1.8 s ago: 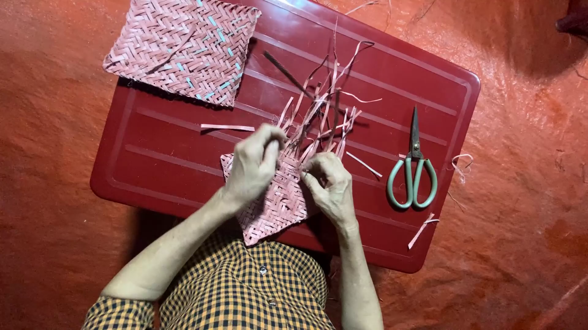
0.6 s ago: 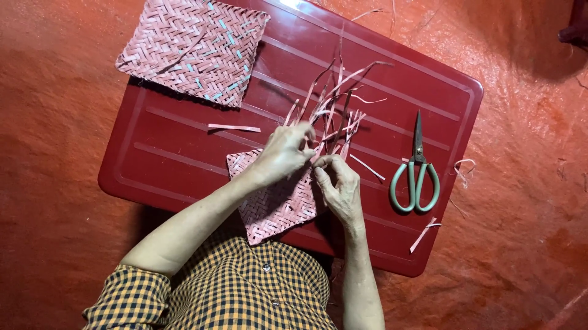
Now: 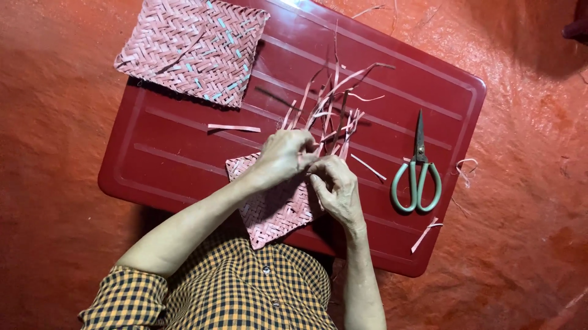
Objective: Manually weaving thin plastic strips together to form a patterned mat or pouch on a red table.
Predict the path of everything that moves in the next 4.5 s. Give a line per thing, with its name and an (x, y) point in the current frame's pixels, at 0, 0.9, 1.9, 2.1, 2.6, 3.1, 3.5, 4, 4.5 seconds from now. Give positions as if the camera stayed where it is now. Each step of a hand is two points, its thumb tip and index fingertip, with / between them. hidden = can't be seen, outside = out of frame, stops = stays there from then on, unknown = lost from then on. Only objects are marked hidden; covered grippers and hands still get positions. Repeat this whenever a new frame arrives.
left hand: (315, 161)/(313, 158) (290, 182)/(296, 181) (275, 171)/(288, 165) (276, 171)/(289, 166) (278, 172)/(291, 167) (265, 164)/(268, 141) (296, 176)/(306, 172) (303, 186)/(327, 183) (311, 190)/(328, 185)
right hand: (311, 176)/(310, 171) (306, 168)/(307, 171) (304, 174)/(305, 168) (334, 168)/(329, 164) (315, 181)/(307, 178) (299, 187)/(307, 178) (305, 187)/(308, 178) (355, 170)/(355, 159) (341, 178)/(344, 171)

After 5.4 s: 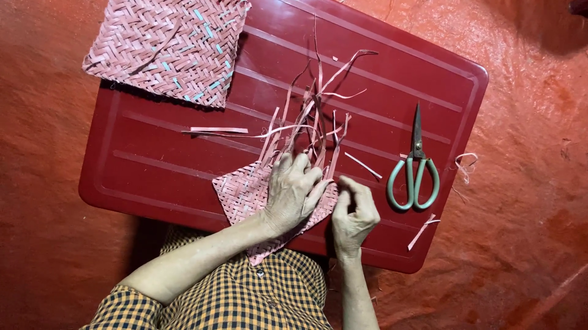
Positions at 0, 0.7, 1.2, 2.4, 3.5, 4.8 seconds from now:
left hand: (328, 181)/(314, 185) (320, 184)/(313, 185) (313, 189)/(320, 174) (319, 188)/(324, 185) (319, 180)/(312, 182) (313, 184)/(309, 185)
right hand: (344, 188)/(338, 179) (342, 192)/(330, 182) (335, 189)/(345, 170) (327, 189)/(329, 189) (320, 193)/(330, 193) (331, 181)/(329, 183)

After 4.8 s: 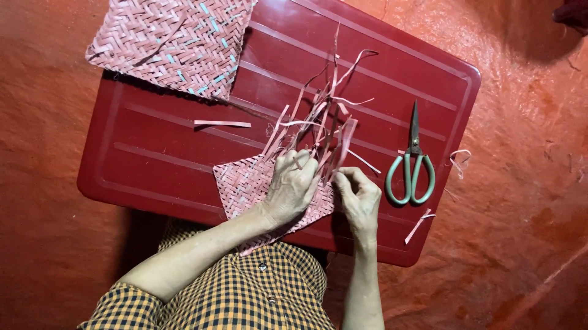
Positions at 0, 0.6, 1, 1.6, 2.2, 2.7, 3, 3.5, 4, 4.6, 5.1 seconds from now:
left hand: (315, 179)/(311, 179) (315, 179)/(311, 179) (314, 178)/(310, 177) (312, 179)/(310, 180) (265, 165)/(266, 150) (302, 170)/(296, 165) (301, 167)/(294, 164) (300, 166)/(304, 153) (309, 160)/(313, 157) (313, 148)/(326, 139) (330, 152)/(350, 122)
right hand: (333, 175)/(332, 177) (371, 193)/(366, 194) (344, 205)/(339, 211) (333, 187)/(322, 172) (320, 178)/(318, 180) (322, 178)/(321, 180) stops

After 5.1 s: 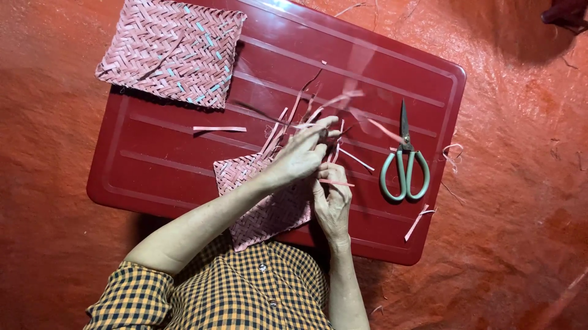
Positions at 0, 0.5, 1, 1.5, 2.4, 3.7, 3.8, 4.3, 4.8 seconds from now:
left hand: (320, 148)/(337, 119) (322, 139)/(328, 118) (322, 146)/(328, 129) (316, 154)/(321, 143) (304, 162)/(307, 155) (310, 181)/(306, 175) (308, 183)/(305, 178) (304, 180)/(308, 172) (302, 194)/(306, 188)

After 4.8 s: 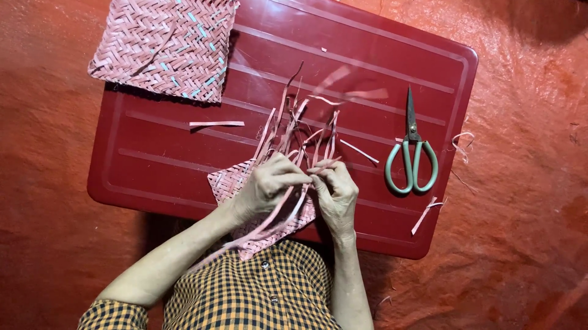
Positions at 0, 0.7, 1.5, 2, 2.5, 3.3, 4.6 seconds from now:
left hand: (302, 190)/(307, 184) (290, 167)/(281, 168) (291, 172)/(298, 166) (302, 175)/(301, 172) (288, 164)/(297, 155) (271, 149)/(283, 142) (267, 159)/(282, 160)
right hand: (310, 173)/(310, 172) (304, 181)/(307, 173) (341, 171)/(339, 165) (336, 168)/(329, 165) (341, 170)/(338, 164) (319, 165)/(312, 156) (277, 176)/(280, 166)

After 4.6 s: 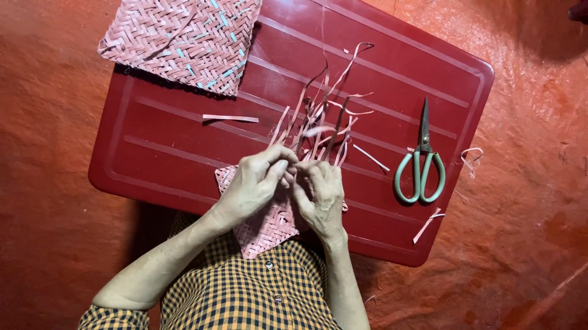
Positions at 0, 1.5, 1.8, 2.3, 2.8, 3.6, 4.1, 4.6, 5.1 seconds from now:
left hand: (285, 162)/(301, 164) (271, 146)/(276, 132) (295, 174)/(303, 171) (291, 173)/(305, 167) (312, 163)/(314, 157) (311, 164)/(310, 165) (298, 167)/(300, 171) (273, 192)/(286, 187) (278, 205)/(294, 198)
right hand: (291, 178)/(295, 168) (332, 171)/(327, 164) (348, 172)/(354, 168) (342, 178)/(344, 169) (332, 178)/(328, 173) (339, 177)/(335, 170) (312, 187)/(324, 178) (309, 186)/(317, 182) (310, 185)/(318, 183)

